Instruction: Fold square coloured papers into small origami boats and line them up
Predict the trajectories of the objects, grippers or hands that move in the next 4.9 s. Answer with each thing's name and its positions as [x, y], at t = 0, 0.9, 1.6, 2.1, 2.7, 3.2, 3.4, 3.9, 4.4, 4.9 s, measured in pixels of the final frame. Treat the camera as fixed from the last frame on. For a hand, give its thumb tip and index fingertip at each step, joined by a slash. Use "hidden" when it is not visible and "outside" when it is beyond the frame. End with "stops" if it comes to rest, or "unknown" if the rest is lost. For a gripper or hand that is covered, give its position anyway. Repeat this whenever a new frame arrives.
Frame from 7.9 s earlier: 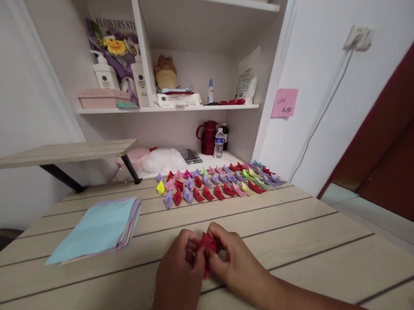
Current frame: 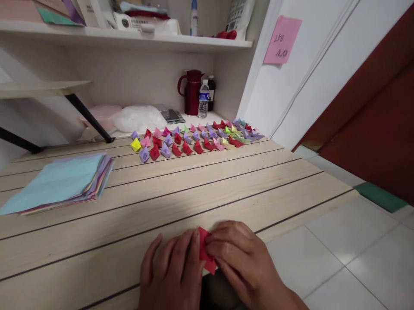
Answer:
left hand: [194, 257]/[199, 234] [192, 266]/[200, 249] [197, 269]/[204, 249] [192, 271]/[204, 253] [193, 281]/[202, 254] [190, 271]/[197, 250] [189, 269]/[196, 250] [191, 262]/[197, 247] [192, 243]/[195, 250] [189, 242]/[193, 252]
right hand: [217, 256]/[204, 252] [218, 261]/[207, 265] [225, 265]/[210, 239] [209, 282]/[204, 228] [220, 265]/[209, 255] [217, 264]/[208, 251] [216, 261]/[207, 249] [215, 247]/[210, 249] [209, 238]/[213, 243] [208, 238]/[207, 238]

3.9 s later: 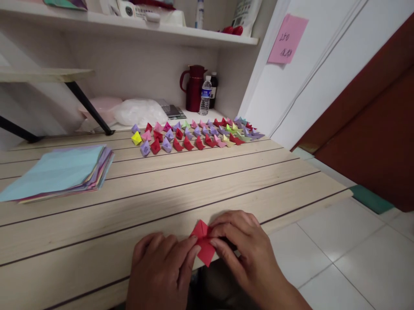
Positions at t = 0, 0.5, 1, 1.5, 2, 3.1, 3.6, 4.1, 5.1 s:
red origami paper: [203, 242] [204, 243] [204, 243] [207, 252] [205, 246] [195, 244] [196, 247] [200, 241] [198, 242]
left hand: [191, 252]/[198, 238] [193, 234]/[195, 240] [190, 233]/[193, 243] [198, 257]/[199, 231] [193, 259]/[201, 235] unknown
right hand: [215, 238]/[210, 239] [209, 229]/[213, 235] [208, 229]/[207, 229] [208, 232]/[195, 225] [215, 271]/[208, 236] [196, 235]/[192, 242] [186, 244]/[173, 235] [211, 229]/[198, 221] [211, 242]/[204, 244]

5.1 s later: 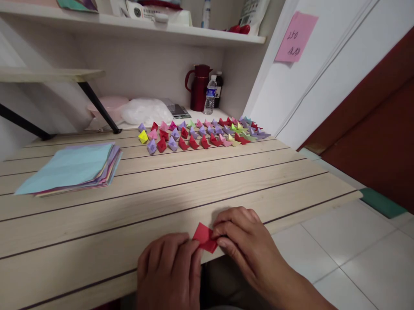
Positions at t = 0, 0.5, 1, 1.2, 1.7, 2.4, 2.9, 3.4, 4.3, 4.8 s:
red origami paper: [205, 238] [204, 234] [202, 236] [202, 235] [202, 233] [207, 223] [211, 239] [210, 248] [178, 153] [178, 163]
left hand: [193, 252]/[198, 244] [195, 240]/[194, 238] [190, 241]/[191, 238] [192, 238]/[188, 237] [192, 246]/[193, 225] unknown
right hand: [218, 238]/[212, 240] [216, 236]/[214, 240] [208, 228]/[214, 233] [207, 228]/[214, 235] [215, 229]/[204, 230] [220, 264]/[211, 232] [232, 260]/[216, 247] [233, 263]/[217, 250] [181, 156]/[186, 164] [176, 162]/[181, 166]

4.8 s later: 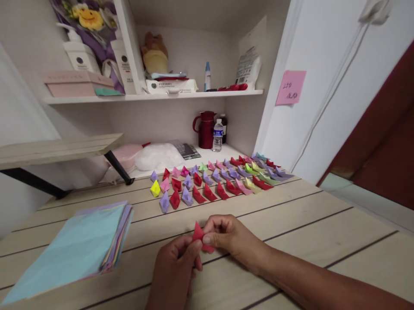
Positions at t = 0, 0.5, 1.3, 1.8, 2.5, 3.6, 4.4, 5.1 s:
red origami paper: [201, 238] [217, 258] [216, 234] [208, 243] [212, 255] [216, 239] [214, 244] [214, 236]
left hand: [199, 238]/[200, 257] [215, 254]/[212, 283] [213, 248]/[206, 239] [211, 243]/[208, 237] [212, 247]/[215, 252] [204, 238]/[206, 239] [215, 251]/[218, 261] [210, 249]/[216, 278]
right hand: [201, 243]/[205, 241] [211, 241]/[218, 254] [216, 220]/[219, 234] [210, 228]/[213, 241] [217, 255]/[207, 239] [215, 222]/[223, 238] [214, 221]/[217, 246] [218, 219]/[214, 249]

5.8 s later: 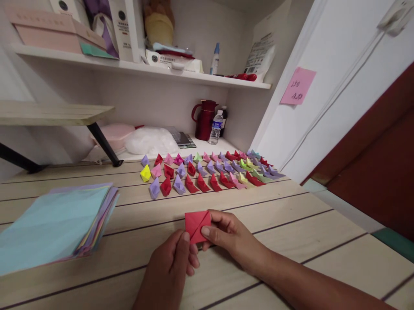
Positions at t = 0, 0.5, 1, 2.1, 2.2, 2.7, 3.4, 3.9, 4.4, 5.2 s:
red origami paper: [197, 226] [196, 236] [195, 238] [192, 234] [191, 235] [195, 242] [202, 225] [202, 233] [199, 248] [198, 248]
left hand: [193, 231]/[198, 258] [195, 230]/[196, 239] [197, 233]/[199, 245] [186, 230]/[188, 238] [185, 230]/[186, 239] [190, 228]/[187, 244] [200, 232]/[192, 235] [208, 247]/[205, 247] [205, 241]/[199, 254] [199, 234]/[198, 248]
right hand: [204, 232]/[197, 236] [201, 236]/[197, 244] [201, 235]/[203, 236] [208, 220]/[200, 207] [208, 220]/[199, 208] [199, 247]/[193, 207] [208, 222]/[200, 203] [207, 228]/[196, 208] [202, 241]/[193, 216] [198, 257]/[197, 230]

